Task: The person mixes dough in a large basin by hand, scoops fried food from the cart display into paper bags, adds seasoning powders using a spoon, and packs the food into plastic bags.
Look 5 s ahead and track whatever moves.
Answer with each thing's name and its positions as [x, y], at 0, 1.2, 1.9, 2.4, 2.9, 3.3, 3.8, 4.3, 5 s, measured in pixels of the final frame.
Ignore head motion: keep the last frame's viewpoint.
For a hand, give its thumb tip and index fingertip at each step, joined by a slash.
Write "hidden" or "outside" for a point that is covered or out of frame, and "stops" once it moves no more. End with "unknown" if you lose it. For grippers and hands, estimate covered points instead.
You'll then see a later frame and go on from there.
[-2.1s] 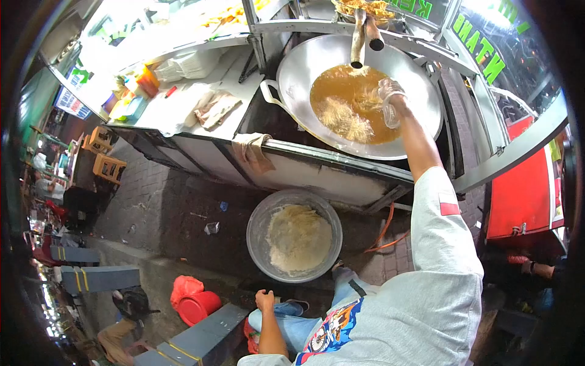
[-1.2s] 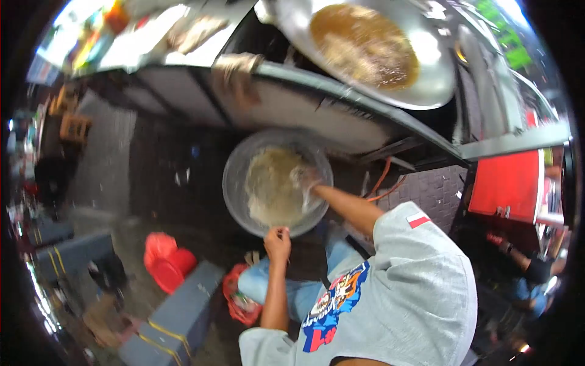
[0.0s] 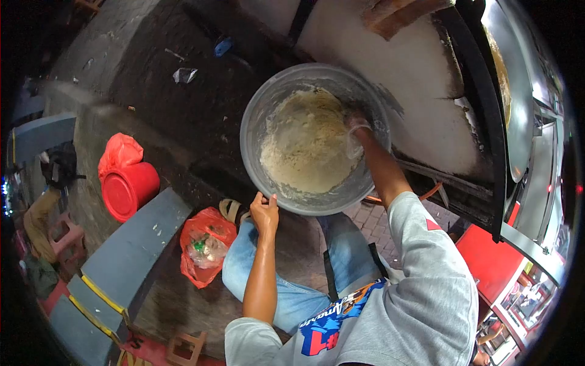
battered food clump: hidden hidden hidden [317, 170] [310, 178] [330, 169] [556, 138] [524, 90] hidden
left hand: [275, 195]/[269, 202] [274, 195]/[270, 197] [273, 194]/[271, 197] [273, 193]/[270, 198] [273, 195]/[271, 199] [274, 201]/[264, 196] [271, 214]/[258, 204] [274, 209]/[264, 198] [400, 231]/[393, 231]
right hand: [343, 110]/[343, 104] [294, 182]/[294, 175] [294, 176]/[296, 170] [319, 175]/[317, 172] [310, 186]/[312, 183] [337, 179]/[332, 174] [557, 163]/[555, 147] [537, 95]/[534, 90] [382, 155]/[377, 139]

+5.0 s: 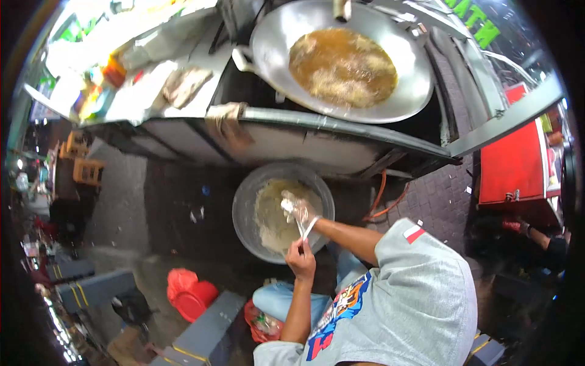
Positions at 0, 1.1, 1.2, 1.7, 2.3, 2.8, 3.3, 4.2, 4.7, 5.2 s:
battered food clump: hidden hidden hidden hidden [306, 216] [291, 234] [291, 236] [309, 130] [346, 52] hidden
left hand: [305, 238]/[304, 241] [271, 259]/[268, 263] [270, 259]/[267, 262] [271, 259]/[269, 264] [270, 259]/[268, 263] [270, 258]/[267, 264] [270, 258]/[267, 264] [274, 269]/[262, 267] [272, 277]/[259, 274] [319, 235]/[299, 222]
right hand: [284, 206]/[281, 199] [293, 186]/[292, 178] [287, 185]/[289, 184] [291, 236]/[294, 233] [309, 214]/[308, 211] [290, 238]/[292, 235] [292, 241]/[292, 239] [331, 126]/[316, 116] [345, 33]/[348, 36] [301, 155]/[296, 150]

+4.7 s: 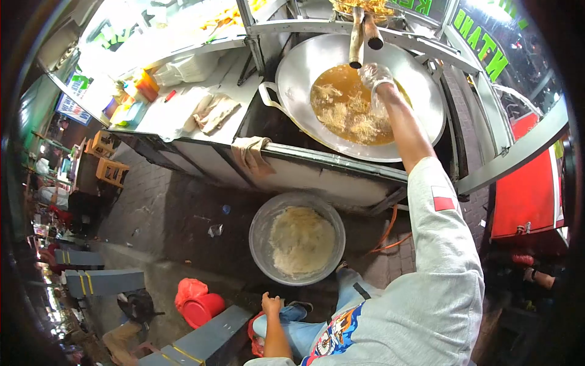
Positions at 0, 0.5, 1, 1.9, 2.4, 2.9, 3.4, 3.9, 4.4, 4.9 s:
left hand: [278, 296]/[267, 293] [323, 262]/[306, 249] [302, 273]/[300, 273] [280, 281]/[279, 283] stops
right hand: [362, 73]/[365, 75] [311, 191]/[308, 187] [314, 243]/[315, 240] [311, 216]/[312, 211] [310, 214]/[310, 205] [308, 217]/[308, 210] [289, 223]/[293, 222] [295, 257]/[295, 253] [287, 260]/[287, 258] [285, 260]/[286, 258]

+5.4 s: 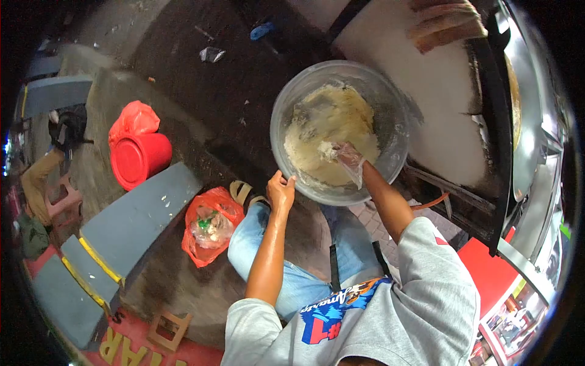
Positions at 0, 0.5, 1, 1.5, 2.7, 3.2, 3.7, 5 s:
battered food clump: [328, 151] [454, 180] [537, 130] hidden hidden hidden hidden hidden
left hand: [293, 177]/[286, 182] [293, 185]/[278, 167] [294, 197]/[274, 173] [424, 238]/[420, 209] [396, 182]/[394, 175] [394, 188]/[389, 174] [321, 213]/[310, 213] [168, 92]/[168, 103]
right hand: [332, 151]/[329, 147] [459, 190]/[448, 168] [543, 128]/[541, 122] [540, 169]/[538, 159] [392, 207]/[389, 192] [399, 187]/[398, 179] [363, 212]/[361, 199] [252, 90]/[269, 101]

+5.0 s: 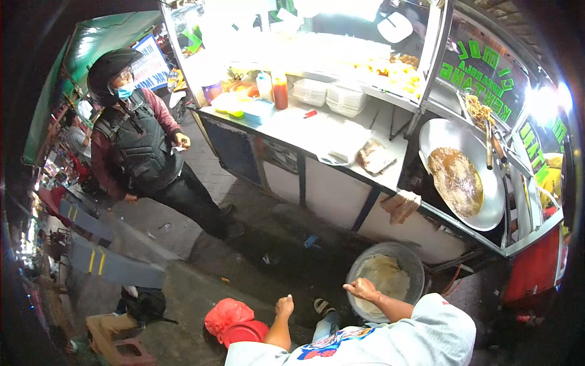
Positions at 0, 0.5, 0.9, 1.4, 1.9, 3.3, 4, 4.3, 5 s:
brown wiping rag: [376, 156] [376, 156] [378, 156] [382, 151] [373, 145] [379, 150] stops
left hand: [291, 297]/[289, 302] [275, 238]/[301, 233] [254, 230]/[258, 241] [252, 227]/[251, 232] [293, 202]/[297, 213] [295, 213]/[291, 216] [283, 233]/[278, 236] [277, 231]/[272, 237] [287, 230]/[284, 234]
right hand: [346, 288]/[352, 289] [296, 256]/[291, 243] [367, 154]/[373, 147] [379, 142]/[384, 143] [306, 218]/[308, 220] [371, 149]/[374, 147] [310, 207]/[308, 208] [328, 232]/[332, 232] [332, 244]/[335, 243]

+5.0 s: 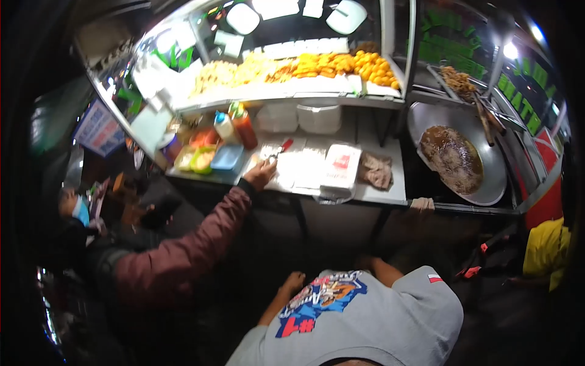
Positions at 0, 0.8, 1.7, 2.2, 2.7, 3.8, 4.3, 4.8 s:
clear plastic bag: hidden [306, 163] [306, 163] [308, 164] [302, 163] [266, 177] [261, 148] [250, 160]
left hand: [304, 275]/[303, 278] [297, 274]/[298, 277] [280, 187]/[272, 150] [282, 187]/[275, 151] [282, 188]/[277, 147] [242, 170]/[256, 175] [224, 172]/[229, 172] [228, 171]/[227, 174]
right hand: [355, 271]/[357, 269] [288, 173]/[287, 171] [282, 166]/[283, 164] [290, 166]/[292, 165] [286, 159]/[290, 158] [281, 162]/[282, 175] [298, 133]/[297, 140] [272, 141]/[282, 141]

